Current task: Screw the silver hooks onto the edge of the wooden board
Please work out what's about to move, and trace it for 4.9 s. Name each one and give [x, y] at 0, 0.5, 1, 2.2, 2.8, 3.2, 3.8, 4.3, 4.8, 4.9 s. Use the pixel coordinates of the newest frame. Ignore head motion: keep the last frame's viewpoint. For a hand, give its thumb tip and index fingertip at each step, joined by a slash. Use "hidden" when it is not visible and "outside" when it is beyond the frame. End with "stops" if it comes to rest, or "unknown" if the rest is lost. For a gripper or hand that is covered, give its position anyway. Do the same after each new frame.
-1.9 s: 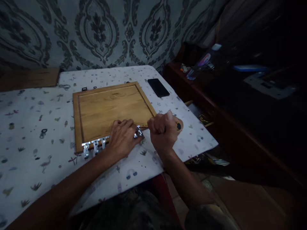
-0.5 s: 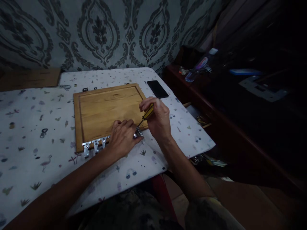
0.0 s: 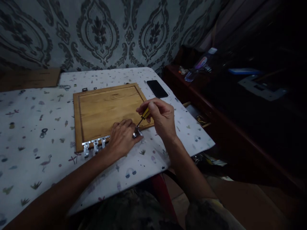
yellow and black screwdriver: [145, 114] [143, 113] [151, 115] [146, 117] [141, 117] [143, 116] [143, 116] [143, 118] [144, 118] [145, 119]
right hand: [148, 101]/[142, 108] [144, 107]/[143, 107] [154, 105]/[158, 108] [143, 111]/[147, 108] [143, 110]/[142, 107] [146, 107]/[147, 103] [145, 110]/[145, 105] [144, 112]/[144, 105] [147, 113]/[147, 105] [146, 113]/[147, 106]

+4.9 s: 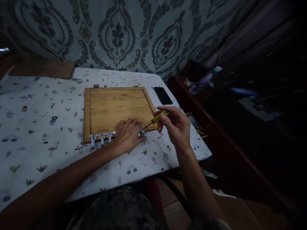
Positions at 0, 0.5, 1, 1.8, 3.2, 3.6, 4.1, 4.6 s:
yellow and black screwdriver: [156, 119] [157, 120] [157, 120] [157, 118] [162, 120] [162, 120] [159, 117] [157, 118]
right hand: [159, 114]/[158, 108] [159, 116]/[159, 110] [157, 117]/[158, 111] [161, 113]/[161, 110] [164, 114]/[169, 116] [164, 114]/[167, 116] [158, 114]/[160, 111] [153, 116]/[160, 118]

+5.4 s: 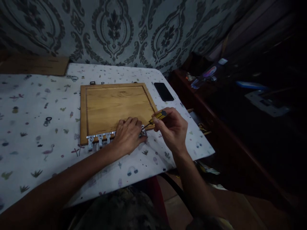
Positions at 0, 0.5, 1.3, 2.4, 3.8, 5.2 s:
right hand: [152, 117]/[159, 118] [158, 117]/[162, 118] [156, 113]/[158, 113] [156, 116]/[157, 109] [153, 117]/[153, 114] [142, 128]/[139, 123]

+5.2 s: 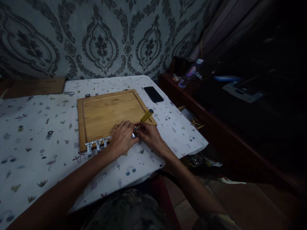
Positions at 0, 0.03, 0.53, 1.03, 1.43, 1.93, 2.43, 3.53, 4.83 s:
yellow and black screwdriver: [145, 118] [145, 118] [146, 117] [153, 112] [144, 112] [145, 111] [145, 109] [144, 109] [141, 109]
silver hook rail: [110, 139] [110, 139] [108, 139] [89, 144] [117, 141] stops
left hand: [137, 136]/[134, 128] [137, 136]/[134, 128] [136, 136]/[134, 129] [149, 118]/[158, 110] [143, 110]/[150, 105] [143, 111]/[150, 105] [143, 110]/[150, 103] [143, 112]/[149, 104] [140, 111]/[146, 104]
right hand: [136, 130]/[133, 126] [136, 130]/[133, 126] [135, 130]/[132, 127] [137, 130]/[136, 131] [138, 132]/[137, 125] [138, 137]/[141, 130] [139, 135]/[141, 138] stops

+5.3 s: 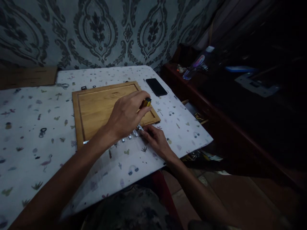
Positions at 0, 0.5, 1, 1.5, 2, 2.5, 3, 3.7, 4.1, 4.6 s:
silver hook rail: [119, 140] [119, 140] [119, 140] [119, 140] [119, 140] [119, 140] [122, 140] [86, 142] [85, 142] [124, 140]
left hand: [148, 107]/[150, 102] [146, 107]/[152, 102] [148, 107]/[153, 101] [145, 106]/[148, 102] [145, 106]/[147, 104] [146, 102]/[150, 97] [147, 107]/[151, 104] [142, 110]/[153, 109] [147, 111]/[149, 113] [148, 110]/[153, 110]

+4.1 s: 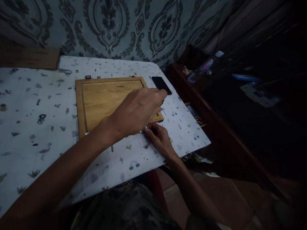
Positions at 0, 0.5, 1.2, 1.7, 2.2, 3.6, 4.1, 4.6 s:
silver hook rail: [87, 134] [127, 135] [123, 135] stops
left hand: [158, 107]/[159, 109] [159, 107]/[164, 107] [156, 103]/[165, 101] [157, 104]/[161, 107] [158, 101]/[161, 100] [159, 101]/[164, 101] [159, 103]/[164, 101] [160, 102]/[161, 101]

